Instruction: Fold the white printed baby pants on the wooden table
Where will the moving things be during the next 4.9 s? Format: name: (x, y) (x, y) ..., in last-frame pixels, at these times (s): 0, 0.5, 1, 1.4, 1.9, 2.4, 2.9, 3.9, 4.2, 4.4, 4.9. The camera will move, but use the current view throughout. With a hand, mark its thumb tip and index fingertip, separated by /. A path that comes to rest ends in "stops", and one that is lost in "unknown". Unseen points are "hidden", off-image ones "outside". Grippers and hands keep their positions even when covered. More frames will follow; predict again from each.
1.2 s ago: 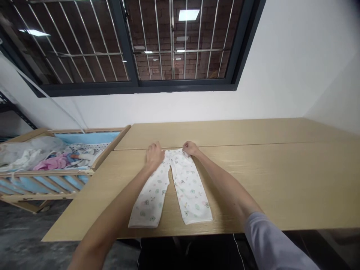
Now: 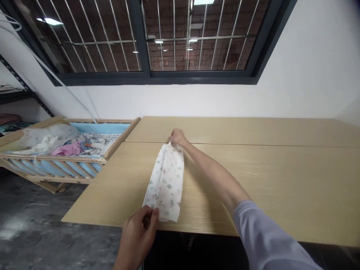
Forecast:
white printed baby pants: (167, 180) (161, 182) (164, 174) (164, 174) (164, 174) (172, 185) (170, 169) (170, 167) stops
left hand: (158, 208)/(154, 225) (151, 218)/(146, 224) (170, 238)/(167, 216) (170, 236)/(169, 214) (153, 220)/(158, 208) (154, 237)/(168, 231) (162, 153)/(161, 150) (177, 191)/(170, 181) (177, 191)/(171, 181) (173, 190)/(171, 182) (159, 184)/(163, 183)
right hand: (172, 140)/(171, 138) (158, 142)/(159, 140) (152, 212)/(141, 197) (163, 157)/(160, 149) (161, 186)/(158, 183) (186, 235)/(177, 232) (175, 153)/(174, 152) (161, 171)/(154, 164) (163, 159)/(157, 151) (163, 158)/(158, 149) (183, 178)/(179, 180)

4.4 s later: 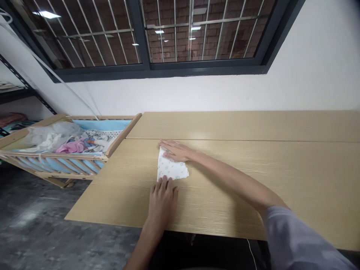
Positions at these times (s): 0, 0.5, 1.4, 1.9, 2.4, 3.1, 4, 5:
white printed baby pants: (172, 165) (172, 162) (174, 161) (175, 159) (174, 159) (181, 169) (180, 173) (179, 177)
left hand: (175, 188)/(172, 180) (160, 182)/(165, 181) (167, 152)/(163, 148) (176, 166)/(167, 153) (174, 173)/(171, 157) (175, 172)/(167, 164) (194, 195)/(185, 180) (172, 172)/(169, 178)
right hand: (164, 156)/(159, 146) (186, 177)/(181, 178) (181, 149)/(180, 147) (178, 168)/(177, 153) (184, 172)/(179, 154) (180, 155)/(179, 144) (180, 172)/(169, 165) (182, 167)/(181, 163)

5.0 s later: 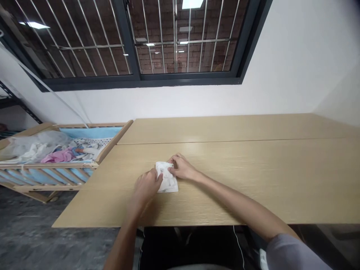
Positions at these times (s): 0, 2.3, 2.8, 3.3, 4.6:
white printed baby pants: (167, 177) (128, 225) (168, 187) (172, 172) (155, 180)
right hand: (170, 168)/(169, 164) (170, 197)/(164, 188) (190, 144)/(189, 143) (188, 144)/(187, 142) (166, 140)/(166, 135)

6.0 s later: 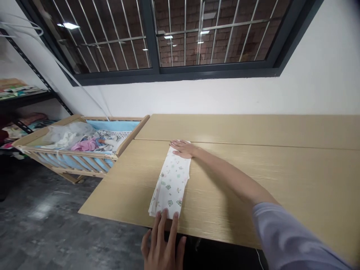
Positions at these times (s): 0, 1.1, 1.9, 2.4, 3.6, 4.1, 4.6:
white printed baby pants: (172, 180) (184, 191) (181, 169) (181, 166) (183, 172) (183, 168) (183, 165)
left hand: (175, 235)/(177, 214) (165, 238)/(183, 234) (175, 154)/(172, 150) (191, 195)/(180, 182) (170, 188)/(172, 191) (170, 159)/(171, 163) (191, 169)/(182, 154)
right hand: (173, 153)/(169, 145) (205, 235)/(192, 236) (186, 149)/(182, 148) (171, 176)/(165, 166) (197, 188)/(193, 187) (193, 158)/(192, 158) (184, 174)/(178, 158)

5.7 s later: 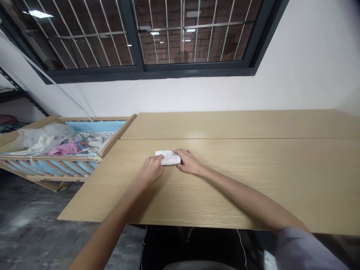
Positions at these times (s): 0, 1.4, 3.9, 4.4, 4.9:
white printed baby pants: (168, 157) (172, 169) (120, 249) (130, 237) (150, 210)
left hand: (160, 165)/(165, 158) (189, 193)/(178, 178) unknown
right hand: (179, 163)/(172, 153) (175, 168)/(166, 161) (142, 251)/(134, 235) unknown

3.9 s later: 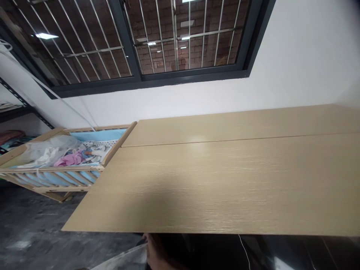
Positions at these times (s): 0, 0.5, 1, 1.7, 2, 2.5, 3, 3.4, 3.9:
white printed baby pants: (125, 259) (132, 245) (148, 216) (179, 177) (179, 176) (179, 178) (169, 180) (164, 187) (158, 182)

